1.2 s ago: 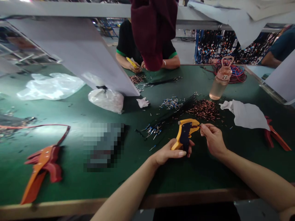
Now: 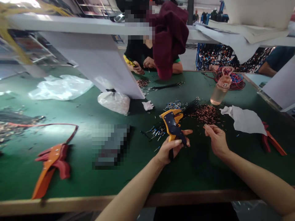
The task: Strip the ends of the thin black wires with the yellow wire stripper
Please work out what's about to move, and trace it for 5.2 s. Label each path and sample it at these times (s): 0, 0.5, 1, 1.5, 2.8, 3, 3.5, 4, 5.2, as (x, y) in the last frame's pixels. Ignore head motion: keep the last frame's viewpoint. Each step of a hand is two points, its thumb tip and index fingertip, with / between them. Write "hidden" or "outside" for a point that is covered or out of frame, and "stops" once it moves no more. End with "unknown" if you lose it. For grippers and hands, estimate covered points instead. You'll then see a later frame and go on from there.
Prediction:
yellow and navy wire stripper: (174, 126) (178, 129) (183, 134) (184, 134) (188, 137) (189, 139) (187, 137) (182, 127) (183, 133)
thin black wire with blue tip: (212, 127) (205, 155) (210, 145) (202, 138) (208, 142) (208, 141) (224, 127) (205, 145) (206, 159)
left hand: (181, 142)/(186, 135) (182, 146)/(192, 134) (185, 152)/(196, 143) (183, 149)/(193, 144) (190, 152)/(195, 147) (192, 154)/(197, 149) (189, 152)/(194, 147) (189, 141)/(194, 136) (190, 147)/(194, 136)
right hand: (204, 125)/(206, 132) (197, 148)/(193, 157) (195, 141)/(197, 146) (192, 137)/(194, 141) (200, 139)/(202, 144) (201, 138)/(202, 144) (220, 123)/(218, 122) (198, 146)/(193, 143) (203, 145)/(197, 146)

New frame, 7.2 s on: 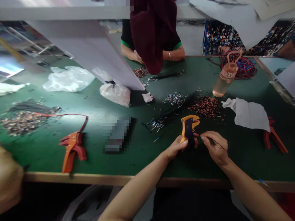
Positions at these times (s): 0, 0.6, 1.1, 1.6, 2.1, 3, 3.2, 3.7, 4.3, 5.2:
yellow and navy wire stripper: (189, 129) (188, 130) (188, 130) (189, 131) (190, 133) (189, 135) (190, 136) (190, 139) (190, 143) (182, 130)
thin black wire with blue tip: (224, 148) (226, 144) (227, 143) (226, 142) (226, 142) (217, 131) (215, 132) (212, 134) (214, 133) (220, 148)
left hand: (186, 143)/(197, 137) (187, 143)/(197, 137) (188, 144)/(198, 138) (193, 144)/(198, 143) (195, 146)/(195, 147) (187, 153)/(198, 146) (188, 155)/(199, 148) (190, 157)/(198, 151) (194, 159)/(195, 157) (186, 146)/(196, 133)
right hand: (202, 136)/(200, 138) (202, 136)/(199, 140) (202, 136)/(198, 139) (201, 137)/(197, 140) (201, 137)/(198, 140) (210, 129)/(208, 132) (209, 129)/(207, 132) (208, 130)/(205, 134) (210, 131)/(206, 135) (199, 136)/(198, 138)

